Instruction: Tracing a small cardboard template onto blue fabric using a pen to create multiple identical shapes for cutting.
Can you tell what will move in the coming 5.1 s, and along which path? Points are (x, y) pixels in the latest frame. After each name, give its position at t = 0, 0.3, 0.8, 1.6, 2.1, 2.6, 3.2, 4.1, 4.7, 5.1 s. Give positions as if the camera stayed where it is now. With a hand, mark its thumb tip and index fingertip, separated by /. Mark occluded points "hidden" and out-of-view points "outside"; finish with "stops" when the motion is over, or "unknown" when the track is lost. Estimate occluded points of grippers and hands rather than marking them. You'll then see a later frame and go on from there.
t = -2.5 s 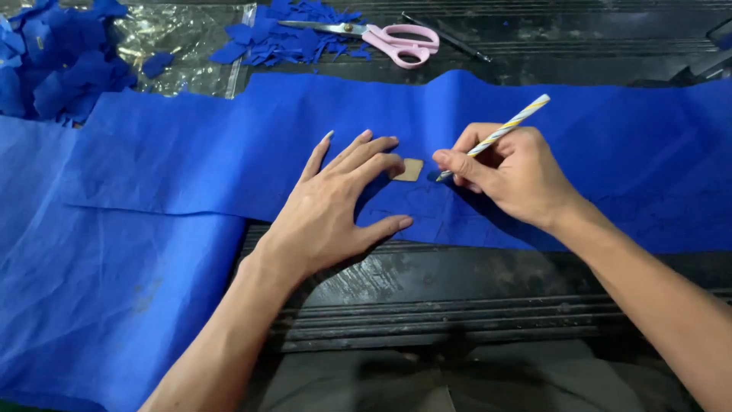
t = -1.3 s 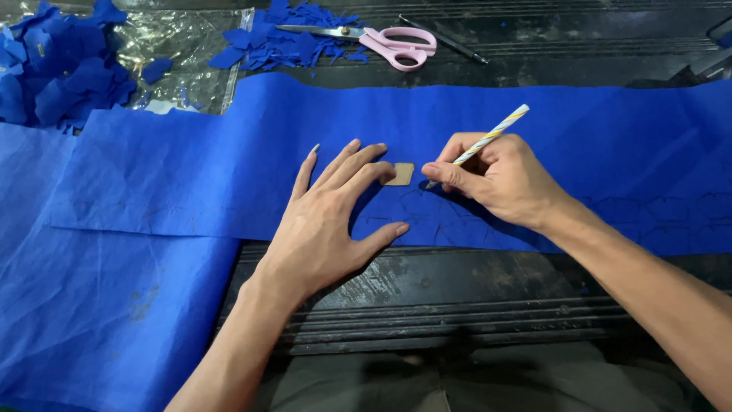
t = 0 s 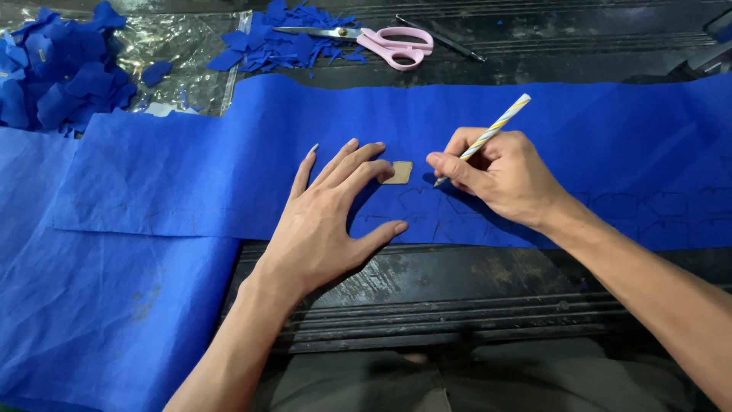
yellow and white striped pen: (483, 140) (482, 140) (480, 139) (481, 137) (482, 141) (512, 156) (493, 164) (498, 156) stops
right hand: (430, 159)/(438, 179) (431, 158)/(441, 179) (431, 156)/(443, 180) (436, 154)/(447, 176) (432, 156)/(441, 180) (463, 170)/(455, 174) (448, 187)/(450, 203) (449, 177)/(452, 190) (453, 171)/(456, 184) (450, 178)/(452, 191)

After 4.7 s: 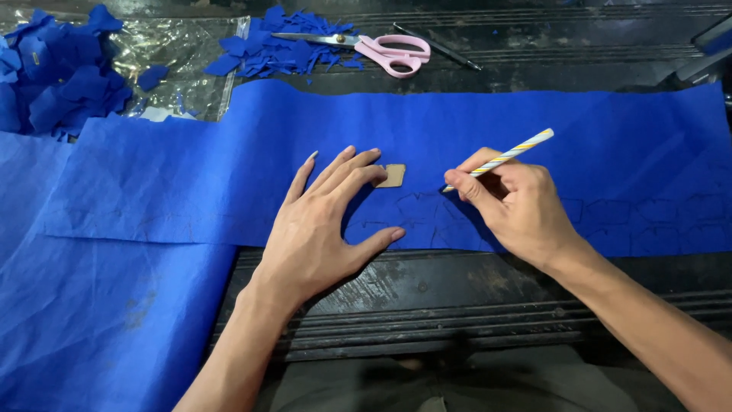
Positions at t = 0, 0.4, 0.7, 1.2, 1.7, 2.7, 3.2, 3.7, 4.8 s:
yellow and white striped pen: (499, 160) (494, 162) (492, 169) (527, 165) (490, 174) (473, 176) (470, 178) (469, 179) (473, 185)
small cardboard template: (390, 175) (390, 175) (390, 174) (392, 172) (405, 174) (400, 174) stops
left hand: (402, 232)/(388, 179) (402, 233)/(388, 178) (401, 231)/(389, 178) (407, 229)/(391, 174) (416, 231)/(402, 171) (411, 235)/(397, 174) stops
right hand: (451, 178)/(453, 190) (448, 185)/(449, 197) (445, 192)/(446, 201) (472, 172)/(463, 171) (438, 190)/(436, 189) (430, 200)/(429, 200) (426, 199)/(428, 198) (424, 199)/(427, 198) (426, 205)/(433, 205)

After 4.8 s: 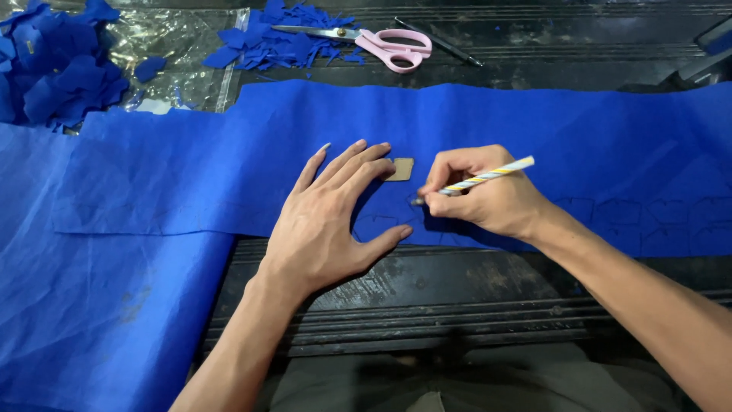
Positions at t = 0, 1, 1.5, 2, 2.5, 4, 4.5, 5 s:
yellow and white striped pen: (474, 181) (475, 180) (473, 180) (512, 164) (516, 212) (512, 206) (505, 220) (494, 230)
long blue fabric strip: (397, 165) (397, 165) (397, 165) (396, 162) (396, 161) (361, 184) stops
left hand: (410, 229)/(394, 168) (411, 227)/(398, 167) (410, 228)/(397, 166) (413, 228)/(398, 168) (422, 225)/(397, 166) (430, 224)/(432, 174) stops
right hand: (426, 201)/(433, 201) (429, 203)/(434, 203) (424, 198)/(430, 200) (455, 161)/(461, 161) (457, 203)/(463, 206) (455, 190)/(463, 196) (449, 209)/(455, 215) (438, 219)/(446, 228)

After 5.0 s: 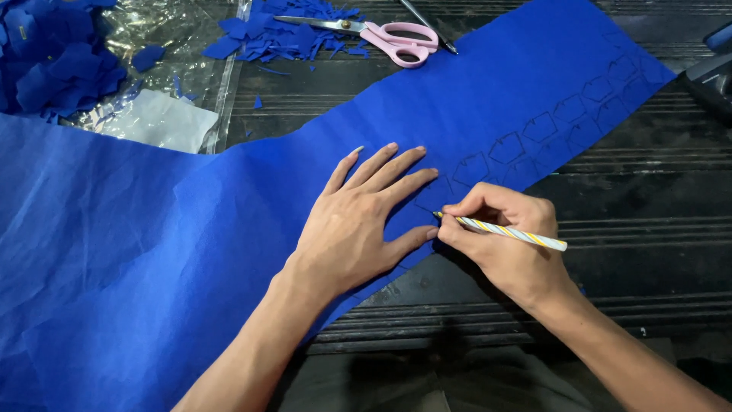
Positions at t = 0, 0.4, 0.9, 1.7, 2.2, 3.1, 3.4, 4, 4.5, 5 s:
yellow and white striped pen: (501, 230) (505, 228) (511, 227) (512, 228) (513, 226) (513, 228) (513, 226) (507, 233) (529, 221) (531, 169)
long blue fabric strip: (364, 183) (364, 183) (364, 183) (364, 183) (364, 183) (364, 183) (364, 183) (364, 183) (365, 183) (380, 175)
left hand: (435, 229)/(439, 173) (434, 228)/(438, 172) (436, 229)/(437, 172) (439, 230)/(438, 172) (439, 230)/(437, 171) (439, 230)/(440, 173) (439, 231)/(440, 172) (437, 230)/(440, 172) (437, 233)/(430, 155) (428, 239)/(455, 141)
right hand: (444, 217)/(452, 227) (448, 211)/(457, 220) (454, 207)/(462, 214) (457, 205)/(467, 216) (460, 203)/(469, 216) (459, 206)/(470, 218) (459, 202)/(471, 218) (451, 212)/(462, 224) (474, 190)/(481, 195) (474, 159)/(469, 155)

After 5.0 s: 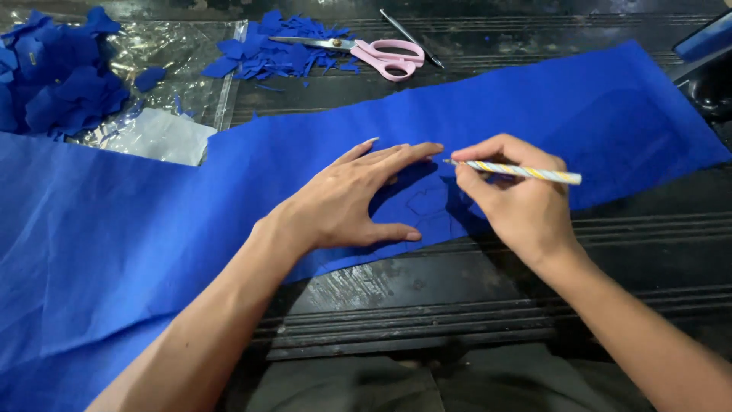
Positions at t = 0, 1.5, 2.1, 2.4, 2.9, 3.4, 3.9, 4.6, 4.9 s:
yellow and white striped pen: (512, 171) (498, 170) (454, 208) (455, 208) (493, 177) (486, 188) (499, 177) (475, 203) (475, 201)
small cardboard template: hidden (389, 217) (390, 219) (391, 220) (391, 222) (392, 222) (402, 210) (412, 204) (410, 203)
long blue fabric strip: (372, 181) (380, 188) (380, 188) (380, 188) (380, 188) (382, 188) (399, 176) (407, 169) (407, 169)
left hand: (420, 240)/(441, 147) (399, 226)/(400, 208) (390, 212)/(395, 211) (390, 215)/(397, 213) (389, 216)/(400, 214) (395, 220)/(398, 215) (402, 213)/(405, 201) (411, 207)/(413, 197) (410, 206)/(410, 197)
right hand: (459, 164)/(455, 160) (454, 160)/(441, 156) (403, 212)/(400, 202) (404, 213)/(401, 203) (451, 163)/(439, 152) (438, 176)/(425, 172) (464, 161)/(449, 156) (419, 206)/(421, 188) (419, 210)/(420, 190)

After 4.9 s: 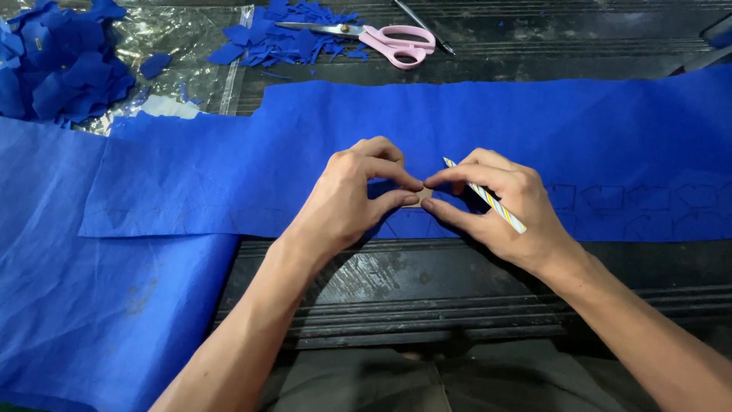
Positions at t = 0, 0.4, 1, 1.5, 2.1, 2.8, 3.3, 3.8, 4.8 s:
yellow and white striped pen: (485, 196) (485, 197) (543, 156) (494, 199) (469, 207) (471, 210) (483, 209) (485, 208) (478, 205)
right hand: (427, 204)/(428, 184) (426, 206)/(426, 186) (500, 135)/(502, 147) (432, 212)/(433, 203) (408, 215)/(422, 206) (412, 213)/(425, 210) (419, 210)/(438, 205) (425, 209)/(440, 208) (415, 212)/(434, 205)

